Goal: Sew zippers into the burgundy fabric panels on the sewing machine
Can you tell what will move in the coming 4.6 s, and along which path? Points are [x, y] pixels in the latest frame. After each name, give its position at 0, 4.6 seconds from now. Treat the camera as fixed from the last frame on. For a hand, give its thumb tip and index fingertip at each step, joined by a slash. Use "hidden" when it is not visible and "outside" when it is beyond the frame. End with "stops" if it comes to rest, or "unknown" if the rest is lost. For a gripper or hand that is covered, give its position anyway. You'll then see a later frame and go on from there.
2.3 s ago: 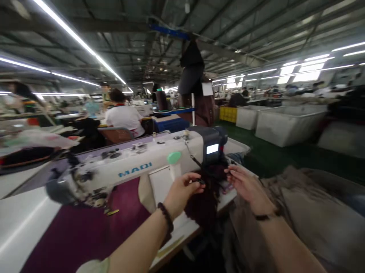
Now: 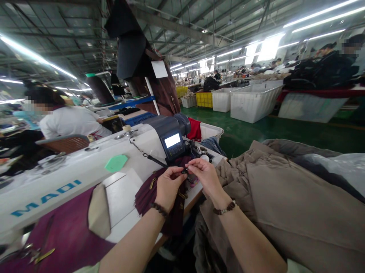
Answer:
right hand: [189, 166]/[190, 164] [100, 257]/[111, 248]

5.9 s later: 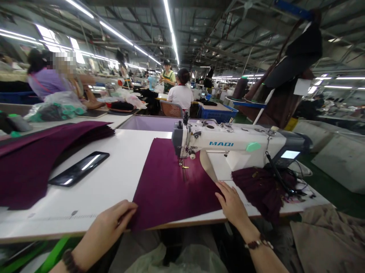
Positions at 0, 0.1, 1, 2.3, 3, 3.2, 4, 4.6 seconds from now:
burgundy fabric panel with zipper and lining: [177, 186] [177, 184] [181, 161] [181, 188] stops
left hand: [137, 210]/[139, 209] [155, 218]/[159, 209] [166, 155]/[168, 157] [178, 192]/[182, 179] [176, 195]/[183, 183] [176, 195]/[183, 184] [180, 195]/[186, 184] [180, 195]/[186, 185]
right hand: [219, 192]/[216, 184] [217, 193]/[213, 185] [193, 192]/[185, 189] unknown

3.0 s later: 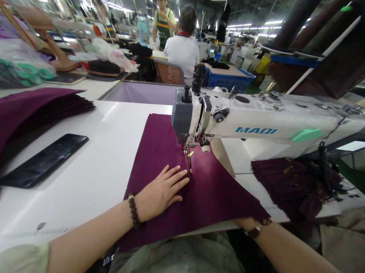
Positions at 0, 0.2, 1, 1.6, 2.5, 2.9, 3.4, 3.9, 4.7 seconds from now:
burgundy fabric panel with zipper and lining: [187, 182] [187, 182] [187, 180] [185, 179] [185, 179] [185, 175] [185, 167] stops
left hand: [181, 196]/[190, 180] [181, 195]/[189, 181] [187, 197]/[193, 182] [187, 197]/[193, 182] [185, 196]/[193, 181] [185, 191]/[192, 178] [183, 186]/[190, 173] [184, 186]/[191, 173] [185, 192]/[191, 172]

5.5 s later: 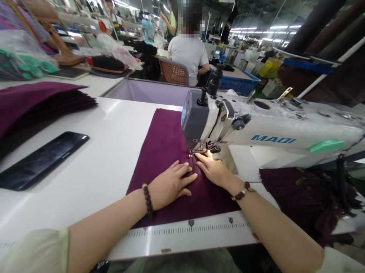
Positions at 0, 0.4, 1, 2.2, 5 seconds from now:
burgundy fabric panel with zipper and lining: [189, 165] [190, 161] [189, 153] [193, 164] [221, 165]
left hand: [191, 194]/[197, 177] [192, 187]/[197, 172] [190, 174]/[195, 163] [180, 163]/[187, 159] [175, 172]/[187, 169]
right hand: [198, 162]/[193, 154] [198, 158]/[194, 157] [201, 154]/[196, 157] [199, 161]/[199, 158] unknown

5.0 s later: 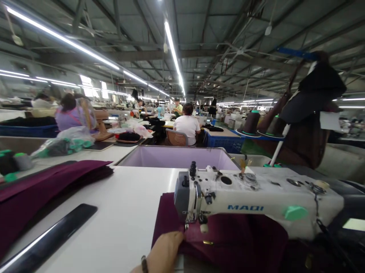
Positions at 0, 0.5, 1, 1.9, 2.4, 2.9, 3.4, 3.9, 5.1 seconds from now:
burgundy fabric panel with zipper and lining: [220, 239] [216, 231] [213, 231] [222, 227] [223, 243] [217, 240] [213, 244] [212, 238] [207, 240]
left hand: [173, 252]/[185, 247] [176, 245]/[190, 235] [182, 243]/[189, 236] [191, 236]/[192, 230] [190, 243]/[189, 255] [187, 272]/[188, 249] outside/[186, 250] outside/[186, 242] [191, 263]/[187, 235]

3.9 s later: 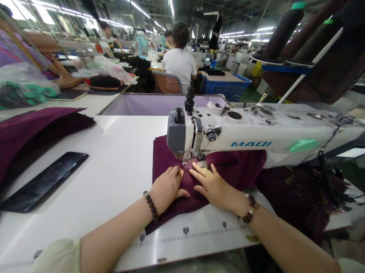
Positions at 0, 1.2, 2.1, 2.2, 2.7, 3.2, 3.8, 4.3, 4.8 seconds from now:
burgundy fabric panel with zipper and lining: [206, 171] [201, 172] [199, 169] stops
left hand: [188, 196]/[182, 174] [187, 187]/[183, 170] [187, 186]/[182, 168] [187, 186]/[182, 168] [188, 187]/[182, 170] [188, 186]/[182, 170] [188, 184]/[183, 170] stops

